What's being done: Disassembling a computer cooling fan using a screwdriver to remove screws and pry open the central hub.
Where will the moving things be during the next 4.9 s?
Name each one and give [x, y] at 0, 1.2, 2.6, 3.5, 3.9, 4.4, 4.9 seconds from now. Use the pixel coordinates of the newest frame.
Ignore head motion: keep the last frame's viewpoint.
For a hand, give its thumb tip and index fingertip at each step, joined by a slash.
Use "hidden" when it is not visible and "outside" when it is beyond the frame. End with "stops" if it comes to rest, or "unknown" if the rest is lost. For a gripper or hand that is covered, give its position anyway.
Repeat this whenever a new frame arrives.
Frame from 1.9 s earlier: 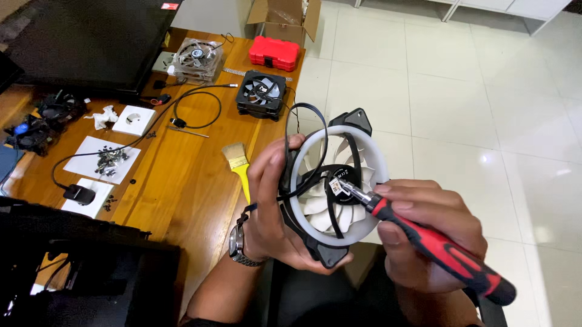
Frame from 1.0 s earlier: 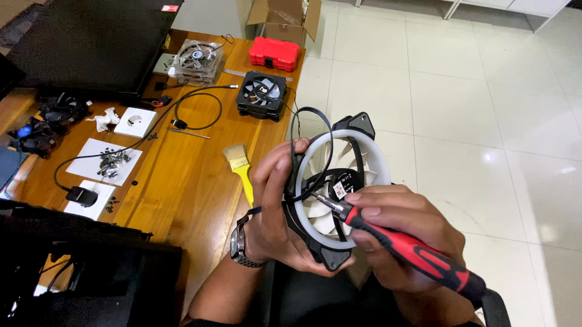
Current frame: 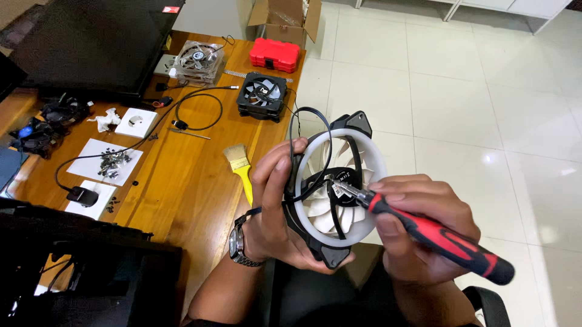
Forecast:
red and black screwdriver: [426, 230] [430, 228] [431, 229] [424, 242] [444, 224] [411, 237] [418, 234]
left hand: [350, 259]/[286, 164] [347, 267]/[291, 178] [349, 265]/[302, 177] [356, 259]/[310, 175] [349, 266]/[300, 172] [346, 259]/[282, 151] [345, 260]/[283, 150]
right hand: [387, 215]/[400, 200] [393, 220]/[403, 207] [394, 225]/[405, 208] [384, 236]/[399, 217] [413, 215]/[422, 202] [370, 232]/[382, 209] [378, 228]/[392, 208]

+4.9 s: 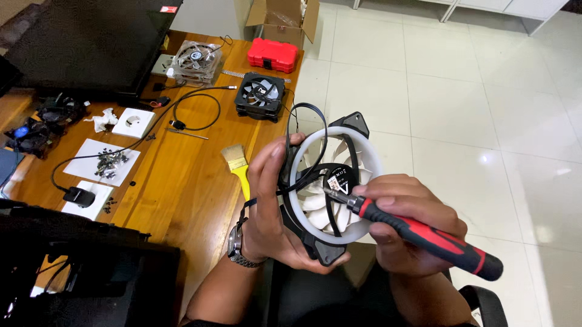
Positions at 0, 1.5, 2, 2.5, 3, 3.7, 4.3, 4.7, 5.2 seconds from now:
black cooling fan with white ring and blades: [334, 186] [332, 183] [334, 181] [334, 197] [337, 201] [340, 194] [339, 189] stops
red and black screwdriver: [416, 233] [432, 225] [460, 224] [448, 201] [442, 198] [438, 197] [441, 197] [453, 200] [429, 216]
left hand: [344, 259]/[283, 149] [338, 257]/[275, 161] [344, 251]/[286, 169] [328, 267]/[267, 168] [327, 272]/[269, 172] [346, 268]/[296, 185] [345, 257]/[299, 180] [341, 264]/[290, 170] [341, 260]/[286, 159]
right hand: [377, 226]/[391, 207] [389, 224]/[395, 203] [418, 217]/[432, 196] [412, 191]/[423, 170] [406, 186]/[417, 167] [399, 184]/[405, 170] [400, 184]/[402, 179] [413, 192]/[416, 180] [386, 213]/[391, 188]

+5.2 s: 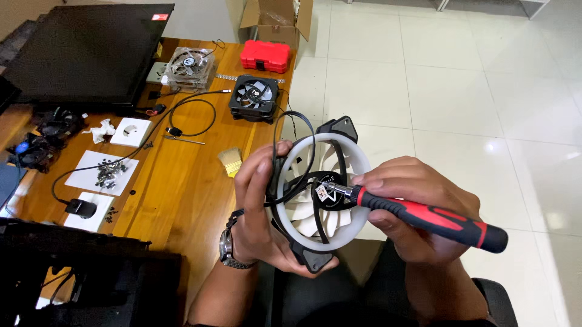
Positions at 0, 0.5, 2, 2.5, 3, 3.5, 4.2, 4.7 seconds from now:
red and black screwdriver: [415, 214] [415, 209] [422, 213] [422, 204] [425, 195] [420, 196] [436, 175] [433, 169]
left hand: [331, 261]/[267, 164] [341, 256]/[289, 170] [334, 269]/[287, 156] [335, 271]/[289, 155] [337, 267]/[294, 158] [341, 262]/[297, 162] [338, 269]/[291, 167] [338, 267]/[293, 166]
right hand: [372, 213]/[377, 187] [369, 196]/[374, 182] [379, 208]/[385, 188] [378, 194]/[379, 180] [385, 183]/[388, 178] [377, 184]/[379, 178] [398, 166]/[402, 162] [393, 159]/[397, 155]

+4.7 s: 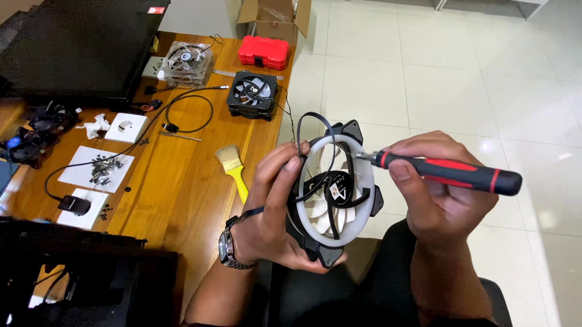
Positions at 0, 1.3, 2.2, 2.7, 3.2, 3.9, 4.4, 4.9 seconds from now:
black cooling fan with white ring and blades: [334, 191] [331, 189] [334, 195] [334, 199] [334, 202] stops
red and black screwdriver: [436, 169] [423, 205] [429, 170] [417, 175] [417, 179] [420, 172] stops
left hand: [340, 267]/[296, 165] [340, 262]/[292, 156] [334, 262]/[293, 137] [323, 258]/[297, 129] [324, 256]/[302, 129] [321, 260]/[304, 133] [329, 260]/[308, 134] [332, 261]/[310, 133]
right hand: [396, 158]/[400, 154] [376, 201]/[380, 183] [394, 168]/[394, 157] [382, 172]/[381, 165] [381, 180]/[382, 167] [384, 171]/[384, 163] stops

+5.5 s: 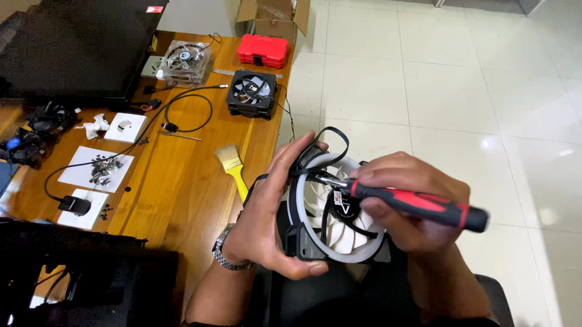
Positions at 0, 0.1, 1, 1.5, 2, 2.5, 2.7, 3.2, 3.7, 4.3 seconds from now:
black cooling fan with white ring and blades: [337, 208] [337, 208] [327, 202] [316, 184] [317, 174] [320, 180] [320, 183] stops
red and black screwdriver: [401, 200] [397, 200] [441, 201] [454, 215] [433, 233] [396, 254] [387, 252] [398, 259] [401, 247] [409, 248]
left hand: [325, 266]/[310, 135] [323, 269]/[309, 135] [288, 255]/[293, 127] [282, 239]/[267, 114] [314, 240]/[253, 118] [318, 252]/[252, 130] [315, 257]/[253, 131] [316, 256]/[255, 128] [317, 257]/[258, 130] [317, 255]/[259, 130]
right hand: [366, 199]/[365, 179] [362, 197]/[365, 179] [409, 198]/[413, 175] [418, 213]/[427, 194] [393, 232]/[398, 206] [354, 249]/[358, 224] [347, 246]/[354, 221] [354, 256]/[355, 229] [359, 247]/[362, 219] [366, 248]/[365, 221]

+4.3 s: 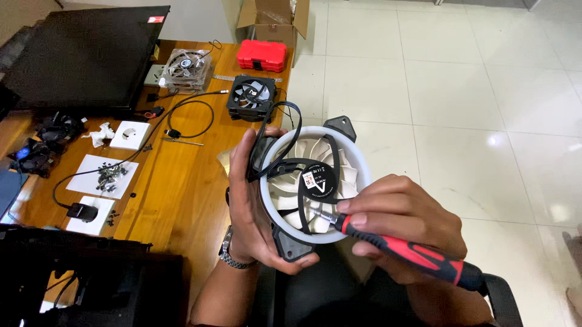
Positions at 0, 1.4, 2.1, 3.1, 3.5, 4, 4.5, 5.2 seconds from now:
red and black screwdriver: [398, 247] [385, 242] [403, 244] [404, 225] [395, 228] [392, 230] [415, 222] [401, 226]
left hand: [311, 256]/[251, 135] [317, 252]/[256, 134] [334, 246]/[258, 148] [342, 249]/[287, 168] [347, 243]/[292, 165] [348, 238]/[292, 159] [348, 250]/[293, 159] [328, 248]/[272, 133]
right hand: [357, 248]/[356, 221] [343, 240]/[346, 216] [356, 241]/[361, 218] [362, 211]/[370, 193] [354, 214]/[363, 195] [349, 218]/[360, 196] [375, 203]/[383, 190] [357, 218]/[370, 198]

